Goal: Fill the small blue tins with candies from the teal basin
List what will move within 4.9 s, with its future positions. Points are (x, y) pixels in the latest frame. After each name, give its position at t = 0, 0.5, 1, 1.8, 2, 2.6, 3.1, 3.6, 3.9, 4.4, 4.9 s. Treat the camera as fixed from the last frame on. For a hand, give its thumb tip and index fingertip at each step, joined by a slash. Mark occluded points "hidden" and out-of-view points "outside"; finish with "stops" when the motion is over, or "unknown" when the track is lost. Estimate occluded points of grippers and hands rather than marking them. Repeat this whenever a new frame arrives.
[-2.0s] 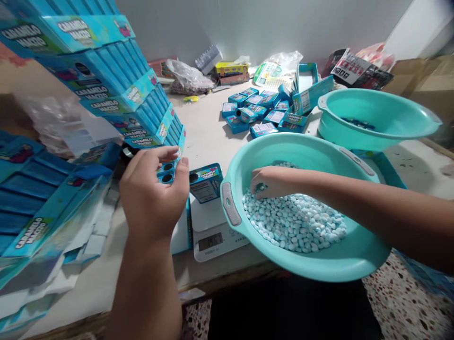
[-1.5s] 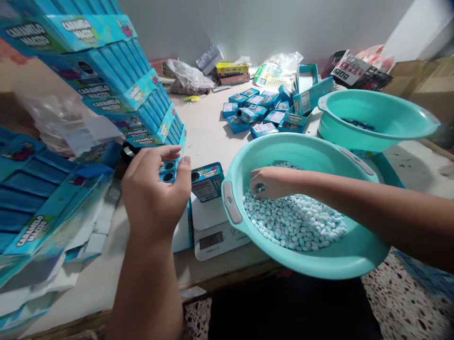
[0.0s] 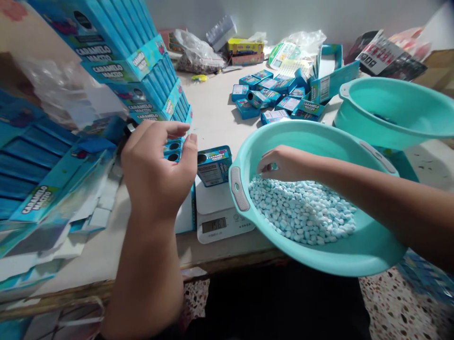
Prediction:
left hand: (193, 139)/(191, 131) (189, 138)/(188, 130) (193, 137)/(194, 135) (190, 138)/(195, 137) (191, 138)/(196, 137) (189, 137)/(191, 135) (181, 135)/(181, 127) (185, 136)/(186, 131) (191, 136)/(192, 136) (217, 148)/(218, 143) (251, 169)/(256, 164)
right hand: (263, 176)/(258, 176) (266, 180)/(263, 180) (266, 176)/(261, 174) (260, 169)/(276, 176) (264, 179)/(269, 176) (265, 171)/(271, 172) (259, 191)/(254, 194) (266, 171)/(263, 170) (266, 171)/(261, 170) (263, 164)/(260, 161) (261, 170)/(260, 163)

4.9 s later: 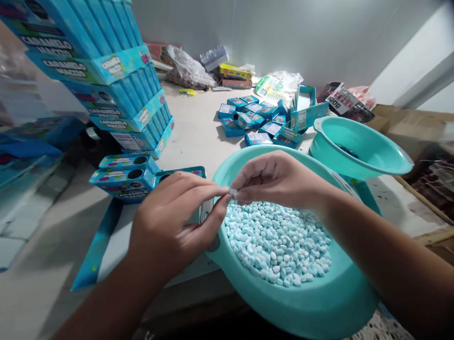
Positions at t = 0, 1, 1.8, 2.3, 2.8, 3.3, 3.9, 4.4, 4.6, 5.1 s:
small blue candy tin: (182, 181) (182, 181) (182, 181) (182, 181) (182, 181) (182, 181) (182, 181) (182, 181) (182, 181) (185, 162)
left hand: (225, 200)/(230, 196) (226, 199)/(231, 197) (224, 199)/(231, 199) (224, 197)/(232, 198) (228, 198)/(235, 197) (234, 198)/(237, 198) (222, 203)/(240, 185) (139, 154)/(135, 132) (155, 161)/(153, 144) (181, 175)/(184, 150)
right hand: (235, 204)/(235, 194) (238, 199)/(234, 201) (240, 198)/(233, 201) (238, 203)/(234, 202) (236, 203)/(236, 199) (236, 210)/(238, 199) (241, 228)/(236, 221) (247, 224)/(246, 227) (248, 225)/(248, 231) (242, 225)/(244, 223)

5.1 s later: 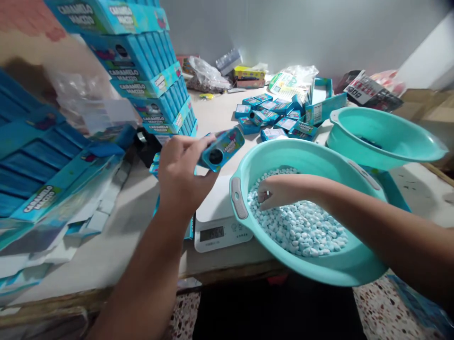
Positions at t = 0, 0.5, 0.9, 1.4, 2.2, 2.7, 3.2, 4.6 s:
small blue candy tin: (221, 151) (229, 158) (228, 163) (214, 178) stops
left hand: (217, 162)/(218, 142) (231, 173)/(246, 164) (226, 173)/(228, 152) (222, 183)/(209, 149) (204, 150)/(195, 131) (203, 150)/(196, 132) (213, 170)/(203, 146) (203, 148)/(198, 138)

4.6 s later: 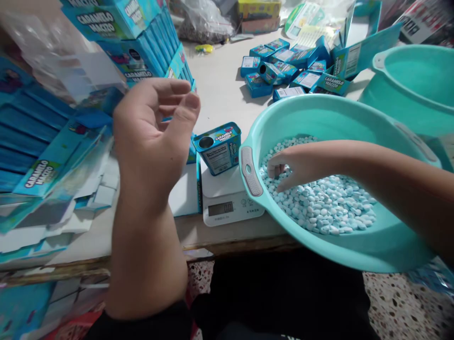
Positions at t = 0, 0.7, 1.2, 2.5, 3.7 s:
small blue candy tin: (219, 148) (219, 148) (219, 148) (165, 172) (164, 152)
left hand: (199, 101)/(192, 87) (189, 99)/(194, 93) (221, 139)/(200, 100) (178, 187)/(169, 168) (172, 159)/(157, 144)

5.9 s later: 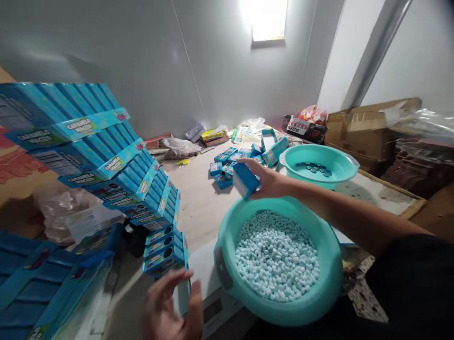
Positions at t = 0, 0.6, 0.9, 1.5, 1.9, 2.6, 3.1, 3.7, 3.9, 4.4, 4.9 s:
small blue candy tin: (245, 179) (253, 235) (244, 211) (242, 213) (244, 215) (234, 212) (244, 216) (254, 229) (251, 230) stops
handful of pale blue candies: hidden hidden hidden hidden hidden hidden (273, 208) (263, 198) (261, 204) stops
right hand: (250, 198)/(236, 162) (264, 208)/(258, 231) (254, 213)/(256, 218) (244, 256)/(246, 267) (248, 243)/(237, 260) unknown

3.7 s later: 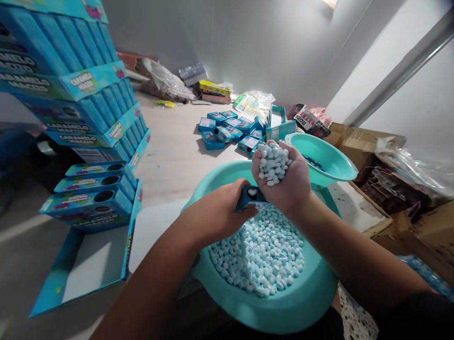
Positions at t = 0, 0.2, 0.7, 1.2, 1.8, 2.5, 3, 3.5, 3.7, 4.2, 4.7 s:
small blue candy tin: (251, 197) (248, 197) (249, 196) (249, 198) (249, 198) (251, 196) (241, 189) (235, 190) (234, 188) (240, 183) (231, 179)
handful of pale blue candies: (273, 162) (269, 170) (274, 165) (272, 166) (270, 172) (261, 194) hidden hidden hidden hidden hidden
left hand: (257, 208)/(253, 200) (256, 209)/(255, 197) (256, 206)/(255, 196) (257, 209)/(262, 187) (254, 212)/(256, 190) (250, 207)/(243, 189) (244, 198)/(237, 182) (241, 195)/(236, 180) (239, 193)/(234, 181) (240, 193)/(232, 176) (233, 186)/(222, 172)
right hand: (277, 143)/(274, 145) (275, 146)/(272, 148) (281, 142)/(275, 148) (282, 141)/(277, 152) (280, 141)/(282, 165) (279, 137)/(254, 161) (253, 177)/(253, 193) (238, 179)/(234, 184) (237, 178)/(230, 177) (254, 167)/(249, 173) (214, 226)/(207, 220)

